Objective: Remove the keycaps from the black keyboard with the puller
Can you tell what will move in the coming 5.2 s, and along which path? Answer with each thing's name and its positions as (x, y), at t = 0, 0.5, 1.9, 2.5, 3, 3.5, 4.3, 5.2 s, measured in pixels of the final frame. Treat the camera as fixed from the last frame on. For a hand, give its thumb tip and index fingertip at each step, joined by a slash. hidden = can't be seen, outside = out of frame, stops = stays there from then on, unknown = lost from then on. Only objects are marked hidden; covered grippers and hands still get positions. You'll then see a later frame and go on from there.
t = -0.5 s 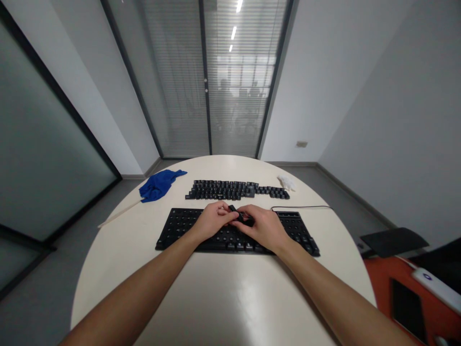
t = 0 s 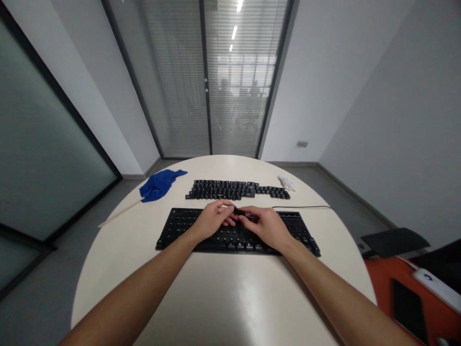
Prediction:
wire keycap puller: (246, 215) (245, 214) (248, 217) (248, 221) (248, 216) (254, 214) (260, 201) (258, 198)
long black keycap: (236, 210) (236, 212) (239, 213) (239, 217) (238, 213) (242, 212) (249, 200) (246, 198)
left hand: (237, 208)/(235, 209) (235, 208)/(233, 214) (239, 215)/(239, 212) (238, 217)/(241, 220) (234, 209)/(236, 209) (237, 212)/(236, 210) (235, 221)/(239, 221) (236, 221)/(240, 220)
right hand: (241, 218)/(236, 211) (244, 212)/(236, 211) (245, 221)/(239, 214) (243, 223)/(242, 216) (244, 219)/(242, 210) (245, 218)/(243, 210) (257, 202)/(258, 200) (254, 199)/(255, 193)

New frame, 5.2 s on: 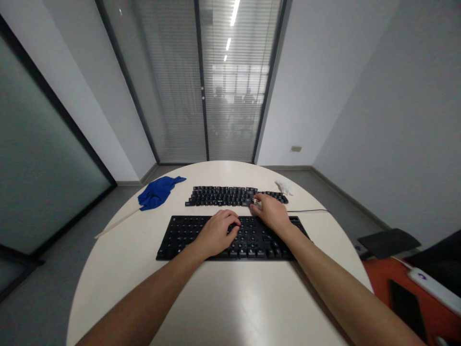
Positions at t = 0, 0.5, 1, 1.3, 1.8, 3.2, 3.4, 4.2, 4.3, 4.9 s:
black keyboard: (235, 238) (235, 238) (235, 238) (237, 239) (223, 240) (215, 242) stops
wire keycap puller: (258, 204) (253, 218) (259, 220) (259, 216) (266, 225) (256, 232) (256, 229) (253, 220) stops
small black keycap: hidden hidden hidden hidden hidden (251, 249) (249, 244) (241, 230) (240, 231) (243, 228)
left hand: (237, 227)/(242, 227) (238, 223)/(240, 214) (235, 217)/(236, 220) (246, 238)/(248, 220) (232, 243)/(236, 235) (239, 254)/(246, 234) (242, 250)/(246, 233) (236, 234)/(239, 229) (236, 236)/(240, 227) (238, 236)/(241, 231)
right hand: (254, 205)/(254, 199) (254, 219)/(248, 220) (259, 222)/(258, 222) (262, 211)/(259, 219) (261, 221)/(263, 227) (254, 229)/(253, 231) (254, 225)/(253, 226) (250, 221)/(249, 220) (249, 221)/(248, 220) (246, 219)/(248, 222)

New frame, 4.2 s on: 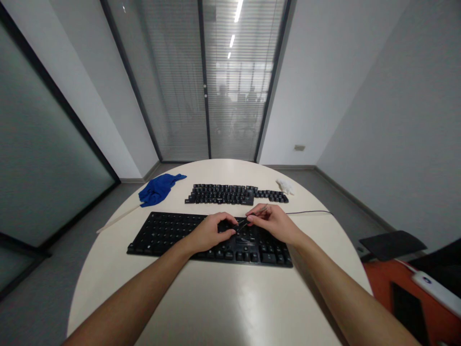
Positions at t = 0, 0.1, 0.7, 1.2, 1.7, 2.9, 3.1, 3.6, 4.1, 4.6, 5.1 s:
wire keycap puller: (251, 217) (251, 217) (252, 219) (252, 218) (250, 215) (269, 199) (269, 199) (270, 198) (278, 204) (259, 234) (260, 240)
small black keycap: (239, 228) (238, 228) (241, 225) (243, 222) (241, 219) (262, 201) stops
left hand: (234, 232)/(237, 226) (234, 233)/(238, 224) (236, 233)/(239, 229) (237, 234)/(239, 231) (235, 229)/(231, 221) (239, 244)/(243, 226) (238, 244)/(243, 226) (240, 247)/(244, 226) (236, 266)/(243, 233) (235, 253)/(241, 237) (237, 252)/(240, 238)
right hand: (247, 218)/(247, 218) (247, 218)/(246, 217) (244, 216)/(246, 220) (244, 215)/(246, 219) (243, 215)/(244, 221) (265, 200)/(268, 204) (264, 199)/(268, 204) (266, 198)/(269, 201) (277, 190)/(267, 202) (248, 234)/(256, 244) (252, 253)/(251, 253)

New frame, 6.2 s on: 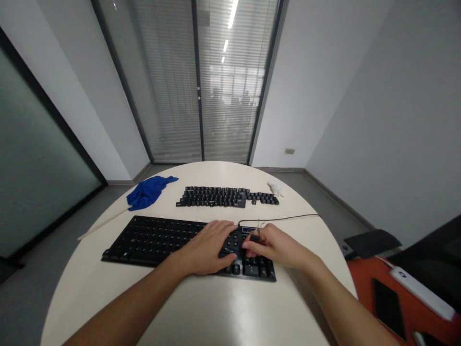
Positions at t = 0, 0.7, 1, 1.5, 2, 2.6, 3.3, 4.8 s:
wire keycap puller: (254, 239) (254, 227) (254, 224) (254, 224) (253, 223) (252, 223) (251, 224) (275, 209)
small black keycap: (249, 258) (236, 235) (236, 232) (235, 231) (235, 230) (237, 231) (240, 236) (269, 208)
left hand: (234, 257)/(241, 229) (236, 240)/(235, 235) (235, 236)/(236, 230) (233, 233)/(235, 229) (232, 232)/(235, 225) (235, 235)/(237, 230) (238, 240)/(242, 235) (236, 245)/(239, 227)
right hand: (245, 245)/(249, 256) (241, 226)/(238, 230) (243, 223)/(235, 227) (242, 224)/(233, 226) (241, 224)/(234, 224) (240, 224)/(233, 222) (239, 226)/(234, 223) (273, 208)/(274, 210)

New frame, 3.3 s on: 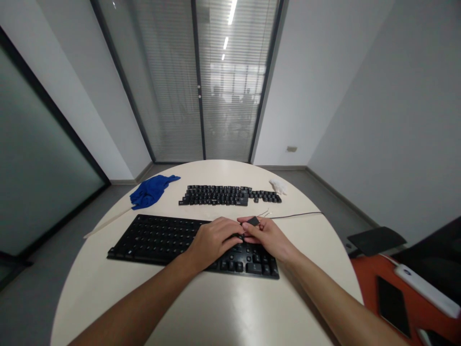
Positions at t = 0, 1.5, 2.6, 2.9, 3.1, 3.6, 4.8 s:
wire keycap puller: (254, 222) (278, 207) (274, 203) (265, 226) (260, 234) (251, 239) (255, 244)
small black keycap: (243, 235) (271, 206) (266, 203) stops
left hand: (241, 238)/(245, 233) (238, 243)/(242, 225) (241, 249)/(245, 230) (236, 253)/(240, 234) (234, 250)/(241, 232) (250, 243)/(252, 241) (256, 256)/(259, 250)
right hand: (241, 224)/(237, 221) (275, 206)/(276, 208) (270, 200)/(273, 207) (269, 213)/(255, 223) (251, 228)/(253, 239) (236, 252)/(239, 249) (255, 237)/(254, 242)

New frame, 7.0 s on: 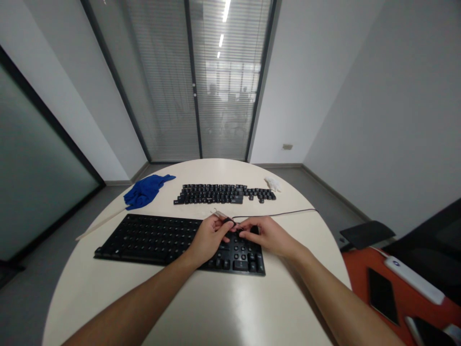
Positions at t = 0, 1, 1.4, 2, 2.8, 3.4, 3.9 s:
wire keycap puller: (227, 221) (228, 222) (228, 223) (229, 225) (235, 230) (244, 238) (247, 240)
small black keycap: (239, 230) (243, 222) (264, 205) (268, 200) stops
left hand: (235, 221)/(231, 222) (236, 226)/(237, 226) (237, 226)/(236, 226) (238, 227)/(236, 227) (241, 234)/(242, 235) (249, 243)/(251, 240) (251, 245)/(248, 246)
right hand: (240, 235)/(235, 230) (244, 224)/(242, 219) (266, 209)/(264, 201) (270, 203)/(267, 198) (269, 204)/(266, 197) (250, 220)/(248, 218) (250, 230)/(247, 232)

